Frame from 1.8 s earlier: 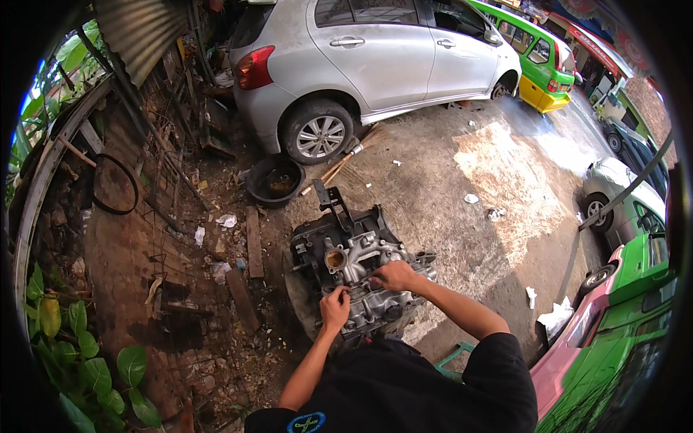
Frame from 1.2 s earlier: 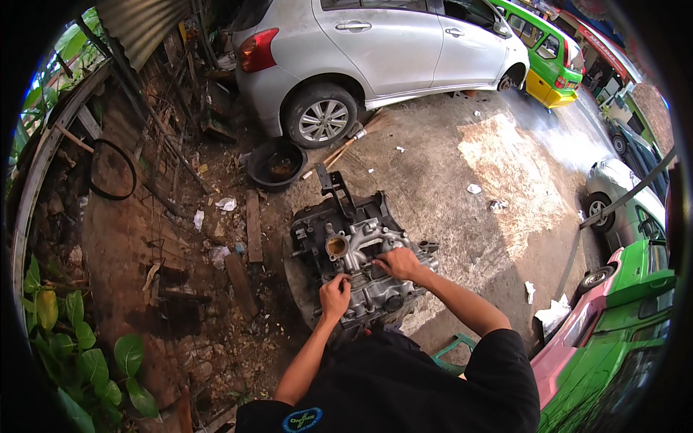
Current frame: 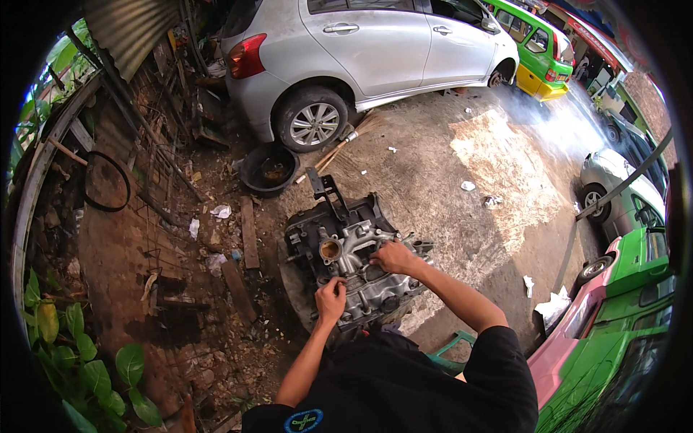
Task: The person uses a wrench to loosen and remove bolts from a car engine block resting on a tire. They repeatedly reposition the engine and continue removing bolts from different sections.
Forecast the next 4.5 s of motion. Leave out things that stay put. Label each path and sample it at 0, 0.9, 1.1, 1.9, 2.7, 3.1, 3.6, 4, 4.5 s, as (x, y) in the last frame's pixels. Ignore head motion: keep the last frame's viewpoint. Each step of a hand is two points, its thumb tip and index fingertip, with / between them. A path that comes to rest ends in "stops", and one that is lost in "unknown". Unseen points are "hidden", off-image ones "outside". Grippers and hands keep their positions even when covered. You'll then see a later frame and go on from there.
metal wrench: (366, 264) (368, 270) (363, 290) (365, 265) (365, 278) (366, 267) stops
right hand: (371, 263)/(373, 260) (373, 276)/(370, 269) (358, 280)/(360, 271) (368, 267)/(372, 262) (359, 273)/(361, 278) (365, 262)/(369, 262) (371, 269)/(364, 261) (371, 270)/(361, 264) (368, 270)/(364, 258)

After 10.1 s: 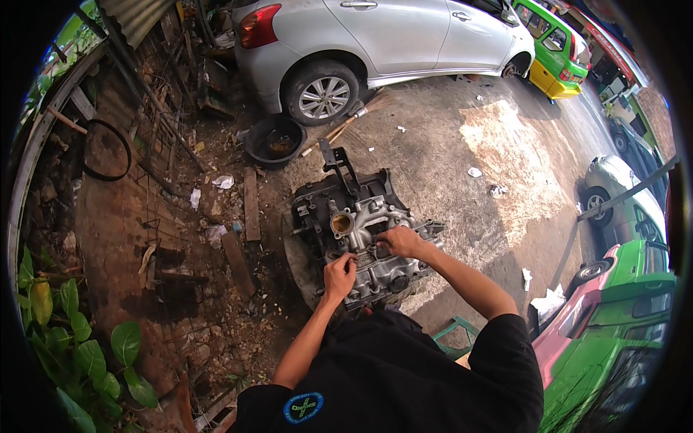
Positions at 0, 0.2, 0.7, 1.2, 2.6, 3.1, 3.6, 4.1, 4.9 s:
metal wrench: (375, 246) (375, 245) (385, 265) (382, 229) (374, 243) (392, 240) (400, 252) (401, 253) (415, 255)
right hand: (377, 245)/(378, 239) (377, 246)/(378, 241) (371, 247)/(367, 254) (384, 229)/(385, 233) (379, 246)/(376, 238) (398, 240)/(402, 234) (406, 253)/(417, 255) (407, 252)/(407, 261) (407, 252)/(406, 258)

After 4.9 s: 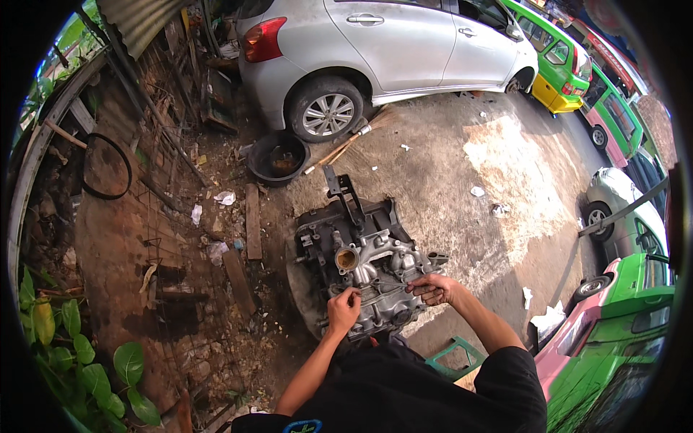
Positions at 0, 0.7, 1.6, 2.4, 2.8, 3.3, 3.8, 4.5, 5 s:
metal wrench: (418, 287) (400, 297) (392, 269) (390, 271) stops
left hand: (357, 294)/(357, 292) (353, 296)/(355, 294) (353, 291)/(355, 289) (354, 291)/(356, 289) (355, 292)/(357, 290) (357, 293)/(360, 286) (364, 299)/(374, 278) stops
right hand: (410, 283)/(410, 290) (400, 296)/(394, 301) (408, 272)/(400, 265) (405, 270)/(398, 264) (409, 267)/(397, 263) (404, 270)/(398, 266) (400, 269)/(401, 264) (396, 272)/(413, 265) (393, 270)/(411, 261)

